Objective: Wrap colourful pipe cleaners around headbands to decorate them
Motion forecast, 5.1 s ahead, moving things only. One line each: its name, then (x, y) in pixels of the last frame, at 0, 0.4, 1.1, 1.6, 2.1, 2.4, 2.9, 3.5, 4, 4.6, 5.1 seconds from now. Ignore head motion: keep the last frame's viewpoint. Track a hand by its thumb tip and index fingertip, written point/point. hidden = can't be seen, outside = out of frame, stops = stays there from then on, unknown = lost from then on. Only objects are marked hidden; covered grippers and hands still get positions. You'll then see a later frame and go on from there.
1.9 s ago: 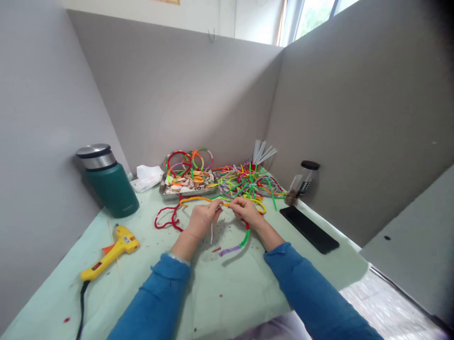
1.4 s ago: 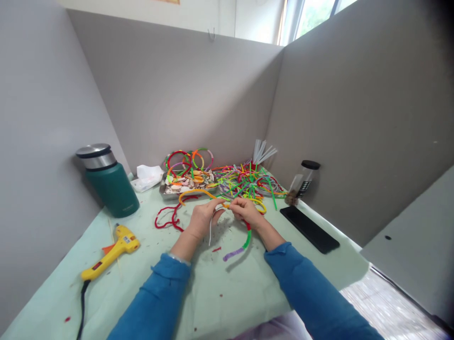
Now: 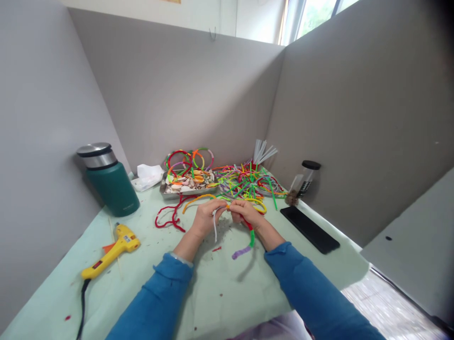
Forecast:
orange pipe cleaner: (202, 197) (201, 201) (195, 205) (185, 229) (215, 228) (216, 230) (214, 232) (214, 227) (214, 223) (215, 223) (210, 214)
left hand: (225, 209)/(228, 206) (224, 208)/(226, 210) (225, 210)/(223, 217) (226, 208)/(223, 218) (227, 212)/(227, 216) (226, 213)/(226, 215) (223, 211)/(226, 207) (224, 209)/(222, 211) (223, 207)/(218, 216) (228, 211)/(227, 217) (224, 205)/(226, 218)

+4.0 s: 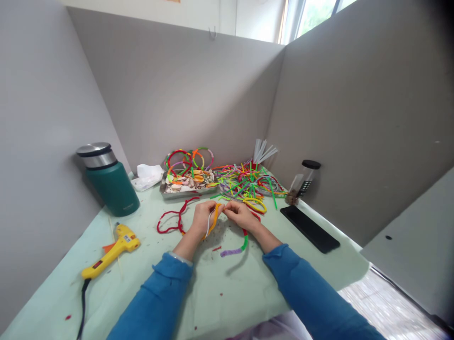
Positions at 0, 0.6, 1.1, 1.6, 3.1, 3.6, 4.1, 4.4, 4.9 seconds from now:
orange pipe cleaner: (214, 223) (215, 223) (210, 214) (209, 210) (205, 190) (201, 193) (194, 206) (192, 209) (191, 211)
left hand: (223, 207)/(218, 216) (228, 210)/(227, 217) (224, 205)/(226, 217) (221, 202)/(223, 193) (226, 210)/(230, 204) (225, 208)/(228, 206) (224, 207)/(225, 210) stops
right hand: (223, 211)/(226, 214) (230, 206)/(231, 209) (232, 204)/(234, 208) (232, 207)/(232, 210) (229, 207)/(232, 212) (229, 208)/(229, 210) (227, 208)/(229, 210) (227, 208)/(229, 210) (226, 208)/(225, 205)

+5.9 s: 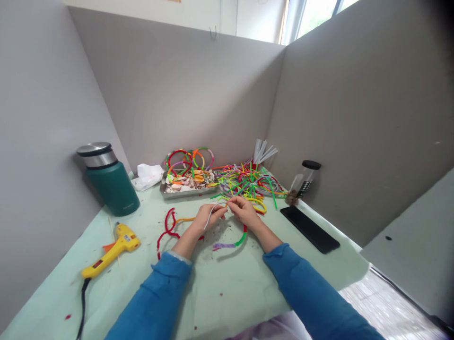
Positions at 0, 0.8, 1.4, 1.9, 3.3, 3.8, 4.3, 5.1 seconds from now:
partly wrapped multicolour headband: (245, 227) (245, 218) (243, 216) (250, 215) (247, 222) (245, 223) stops
orange pipe cleaner: (189, 219) (233, 207) (221, 198) (215, 200) (213, 210) (201, 197) (197, 208) (221, 213)
left hand: (227, 210)/(225, 219) (229, 219)/(230, 222) (223, 208)/(224, 222) (220, 213)/(228, 208) (225, 210)/(227, 208) (225, 208)/(224, 209) (221, 205)/(218, 207) (227, 208)/(224, 201)
right hand: (229, 203)/(228, 205) (240, 193)/(239, 194) (247, 191)/(249, 195) (240, 194)/(243, 198) (230, 209)/(230, 210) (229, 209)/(229, 209) (224, 210)/(225, 213) (226, 212)/(227, 212)

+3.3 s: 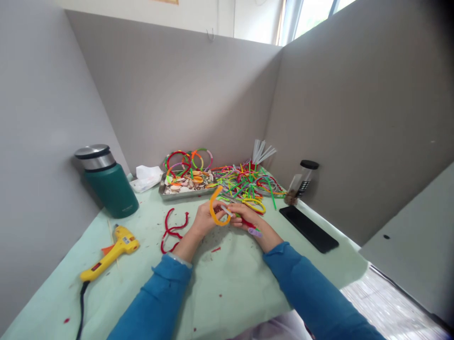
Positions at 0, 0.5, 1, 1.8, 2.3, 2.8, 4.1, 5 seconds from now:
orange pipe cleaner: (213, 211) (200, 198) (196, 209) (220, 214) (200, 200) (201, 198) (192, 212) (191, 210)
left hand: (224, 211)/(226, 208) (224, 209)/(223, 210) (221, 206)/(218, 208) (226, 209)/(223, 201) (222, 207)/(221, 195) (222, 210)/(227, 204) (224, 209)/(223, 212) (222, 209)/(220, 217)

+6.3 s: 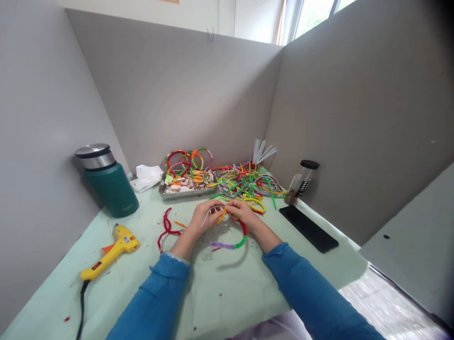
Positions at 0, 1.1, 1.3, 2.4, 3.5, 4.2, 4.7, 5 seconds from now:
orange pipe cleaner: (220, 219) (215, 220) (218, 215) (217, 218) (211, 222) (221, 197) (191, 215) (189, 217)
left hand: (222, 212)/(224, 206) (221, 208)/(222, 206) (220, 210)/(224, 206) (221, 212)/(225, 212) (224, 209)/(224, 209) (216, 208)/(220, 193) (224, 210)/(227, 210) (221, 208)/(224, 208)

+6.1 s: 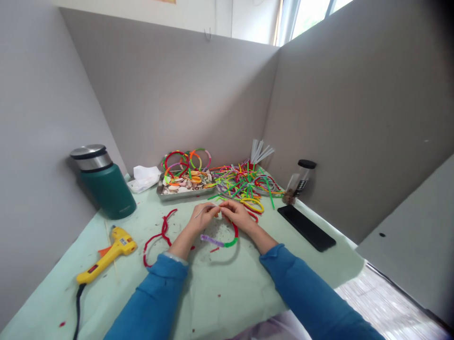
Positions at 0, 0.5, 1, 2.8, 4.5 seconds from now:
partly wrapped multicolour headband: (236, 227) (240, 223) (240, 219) (226, 225) (232, 221)
orange pipe cleaner: (218, 213) (214, 216) (228, 181) (213, 193) (220, 209)
left hand: (220, 208)/(219, 215) (218, 204)/(218, 218) (220, 208)/(220, 202) (216, 207)/(214, 208) (221, 209)/(223, 209)
right hand: (222, 208)/(220, 208) (228, 202)/(228, 204) (228, 202)/(229, 206) (216, 211)/(216, 213) (223, 212)/(223, 212)

